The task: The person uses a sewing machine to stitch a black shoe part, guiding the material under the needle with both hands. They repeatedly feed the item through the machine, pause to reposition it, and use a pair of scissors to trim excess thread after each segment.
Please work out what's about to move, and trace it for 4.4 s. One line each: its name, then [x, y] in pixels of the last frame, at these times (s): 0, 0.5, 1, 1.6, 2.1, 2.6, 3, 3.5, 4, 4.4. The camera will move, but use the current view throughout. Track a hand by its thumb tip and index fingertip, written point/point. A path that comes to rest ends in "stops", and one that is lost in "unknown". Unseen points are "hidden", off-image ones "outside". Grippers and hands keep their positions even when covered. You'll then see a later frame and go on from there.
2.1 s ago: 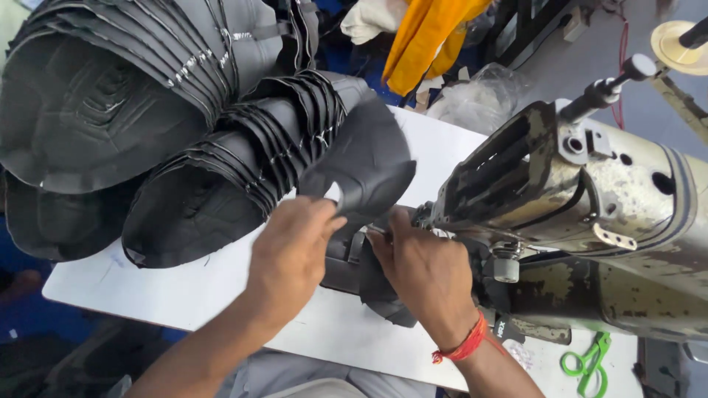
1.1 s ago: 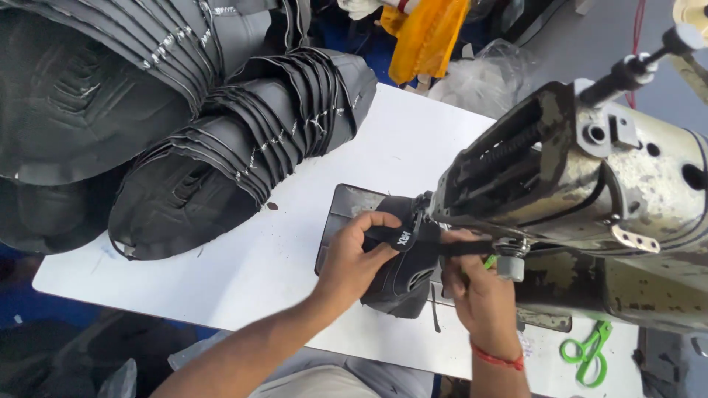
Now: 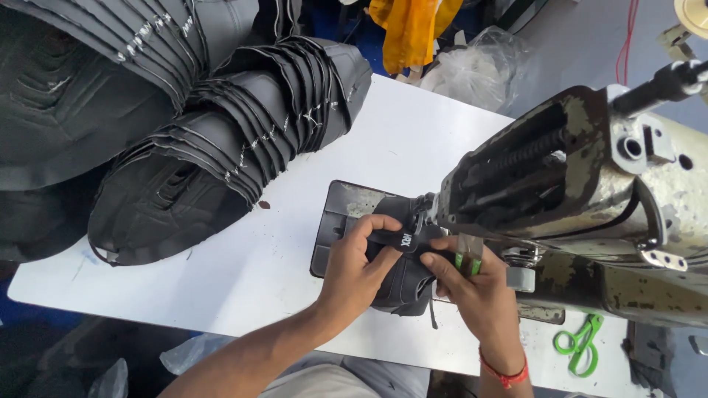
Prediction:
black shoe upper: [402, 263] [403, 267] [406, 269] [404, 269] [402, 263] [403, 264] [402, 263] [404, 264] [392, 250] [399, 245]
right hand: [428, 260]/[433, 249] [427, 253]/[431, 252] [426, 248]/[428, 254] [422, 249]/[426, 253] [473, 242]/[453, 237] [439, 254]/[438, 249] [464, 242]/[455, 238] [430, 250]/[439, 237] [422, 250]/[430, 233] [426, 245]/[431, 236]

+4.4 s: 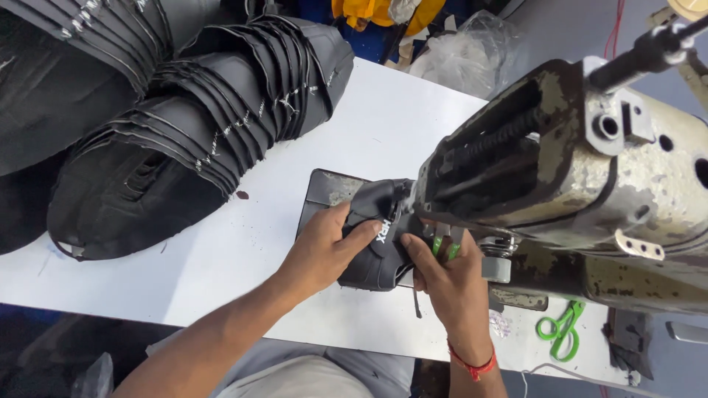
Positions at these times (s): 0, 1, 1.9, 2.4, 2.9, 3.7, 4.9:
black shoe upper: [378, 238] [372, 217] [386, 201] [377, 190] [399, 184] [385, 218] [383, 229]
green-handled thread snips: [446, 243] [422, 287] [414, 289] [430, 265] [419, 267] [411, 291] [415, 271]
left hand: [379, 225]/[373, 225] [373, 230]/[377, 211] [385, 214]/[378, 173] [380, 208]/[366, 173] [395, 199]/[394, 164] [377, 233]/[374, 212] [375, 232]/[386, 192]
right hand: [408, 237]/[413, 227] [389, 277]/[406, 249] [385, 261]/[400, 234] [401, 241]/[409, 216] [396, 247]/[413, 216] [406, 266]/[405, 235] [427, 253]/[415, 232]

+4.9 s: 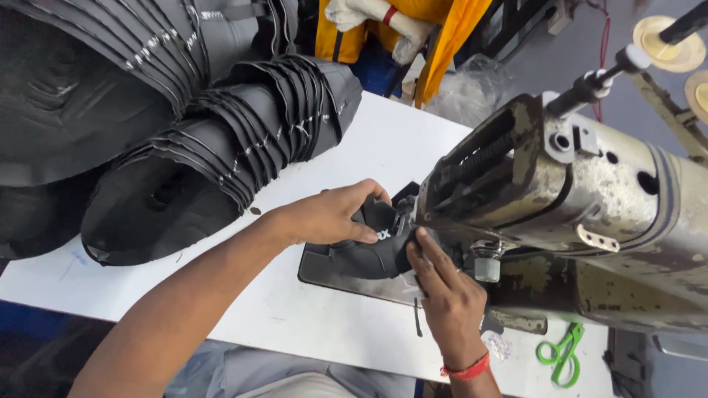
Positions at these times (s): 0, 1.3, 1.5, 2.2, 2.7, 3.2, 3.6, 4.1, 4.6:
black shoe upper: [382, 241] [377, 208] [377, 204] [387, 214] stops
black shoe upper: [61, 105] [61, 105] [61, 105] [61, 105] [34, 116] [23, 163] [288, 322] [330, 313] [400, 364]
green-handled thread snips: [412, 281] [414, 274] [428, 272] [472, 268] [498, 265] [485, 313] [469, 333] [454, 340] [522, 336]
black HRX logo patch: hidden hidden hidden hidden [435, 297] [448, 309] [448, 308] [433, 328] [469, 337]
left hand: [375, 243]/[385, 207] [395, 199]/[415, 179] [397, 194]/[419, 170] [238, 148]/[230, 116] [4, 187]/outside [15, 197]/[26, 214] [248, 258]/[247, 225] [331, 382]/[330, 357] [369, 349]/[380, 324]
right hand: [422, 264]/[411, 244] [431, 271]/[419, 231] [422, 283]/[414, 247] [442, 252]/[440, 248] [483, 259]/[485, 257] [458, 308]/[462, 307] [458, 319]/[452, 313] [439, 331]/[436, 328] [478, 337]/[476, 334]

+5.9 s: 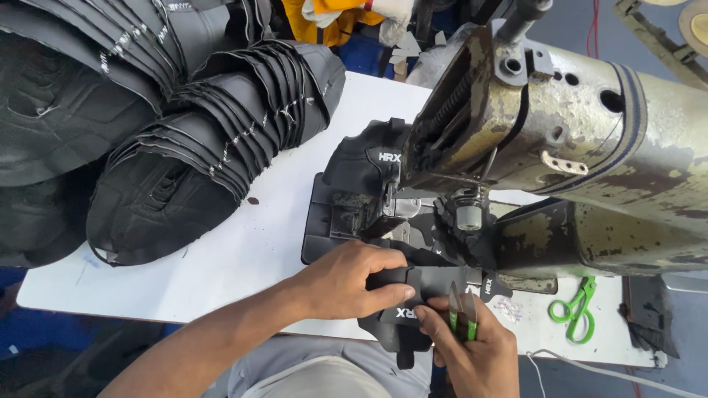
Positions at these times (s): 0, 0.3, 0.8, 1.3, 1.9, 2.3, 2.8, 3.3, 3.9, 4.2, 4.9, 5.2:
black shoe upper: [404, 315] [402, 312] [396, 305] [393, 307] [390, 305] [388, 305] [386, 306] [376, 308] [375, 240] [378, 232] [380, 213] [381, 213]
green-handled thread snips: [462, 315] [470, 314] [455, 271] [454, 275] [451, 272] [449, 272] [445, 270] [444, 281] [435, 214] hidden hidden hidden
black HRX logo patch: [412, 307] [408, 303] [400, 299] [397, 300] [395, 299] [394, 299] [391, 301] [381, 307] [377, 244] [379, 238] [380, 214] [383, 215]
left hand: [408, 296]/[397, 281] [403, 287]/[394, 276] [396, 282]/[384, 273] [395, 285]/[383, 275] [394, 286]/[384, 275] [391, 284]/[380, 275] [386, 288]/[372, 283] [376, 290]/[365, 283] [373, 228]/[373, 228] [374, 216]/[379, 215] [373, 197]/[382, 194] [364, 176]/[363, 160]
right hand: [424, 314]/[430, 307] [431, 305]/[438, 297] [412, 292]/[427, 263] [410, 298]/[433, 273] [407, 292]/[433, 274] [402, 295]/[432, 276] [397, 296]/[424, 265] [395, 307]/[430, 274] [392, 237]/[413, 198] [394, 231]/[413, 222] [399, 220]/[414, 193] [404, 225]/[415, 207]

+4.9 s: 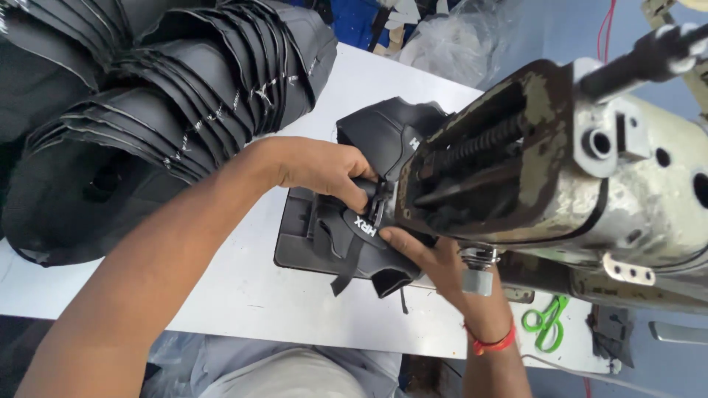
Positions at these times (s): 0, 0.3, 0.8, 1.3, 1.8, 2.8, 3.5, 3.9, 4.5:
black shoe upper: [387, 133] [387, 133] [387, 133] [387, 133] [387, 133] [387, 133] [276, 193] [268, 168] [280, 33]
black shoe upper: [367, 238] [368, 235] [368, 241] [370, 240] [374, 222] [357, 225] [359, 243] [335, 260] [362, 248]
green-handled thread snips: hidden hidden [433, 235] [427, 251] hidden hidden [436, 324] [352, 251] [424, 300]
black HRX logo patch: [366, 227] [373, 226] [352, 229] [361, 215] [362, 197] [354, 207] [342, 274] stops
left hand: [360, 211]/[371, 203] [352, 188]/[352, 164] [366, 235]/[355, 195] [359, 218]/[367, 179] [362, 210]/[358, 176] [341, 197]/[326, 197] [299, 235]/[277, 218] [264, 226]/[269, 214] [281, 104]/[236, 38]
right hand: [388, 245]/[408, 213] [393, 246]/[407, 224] [382, 239]/[404, 217] [396, 241]/[414, 228] [424, 211]/[426, 194] [449, 200]/[456, 182] [414, 322]/[441, 302] [324, 252]/[369, 245] [402, 286]/[416, 272]

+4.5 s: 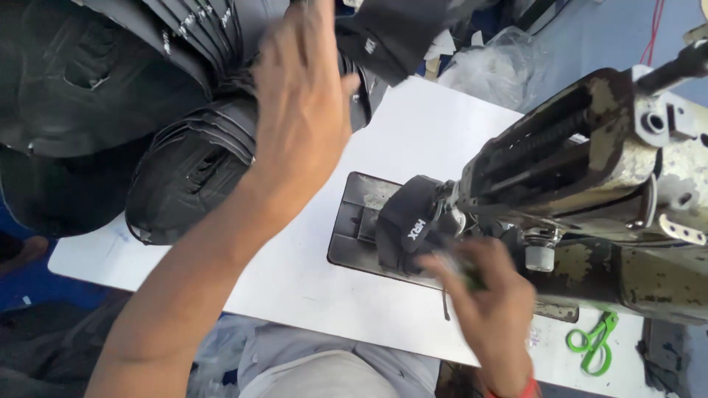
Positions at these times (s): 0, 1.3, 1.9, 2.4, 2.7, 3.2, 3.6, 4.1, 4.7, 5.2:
black shoe upper: [412, 227] [402, 229] [409, 229] [409, 230] [409, 227] [411, 228] [409, 229] [405, 225] [412, 221] [411, 206]
green-handled thread snips: [467, 271] [462, 240] [465, 242] [463, 243] [483, 252] [482, 241] [477, 242] [470, 238] [469, 240] [469, 226]
black HRX logo patch: [417, 230] [406, 215] [412, 228] [411, 228] [409, 225] [409, 226] [409, 226] [410, 226] [414, 222] [416, 209]
left hand: [366, 96]/[347, 43] [394, 220]/[395, 204] [400, 245]/[401, 204] [411, 232]/[400, 203] [412, 231]/[396, 201] [415, 230]/[398, 202] [415, 232]/[397, 202] [384, 218]/[388, 202] [408, 219]/[399, 220] [411, 202]/[403, 198]
right hand: [448, 259]/[459, 248] [430, 237]/[441, 228] [436, 232]/[440, 233] [434, 235]/[439, 234] [471, 234]/[464, 227] [455, 229]/[448, 230] [444, 236]/[448, 234] [434, 234]/[442, 217] [435, 230]/[440, 223] [441, 214]/[431, 212]

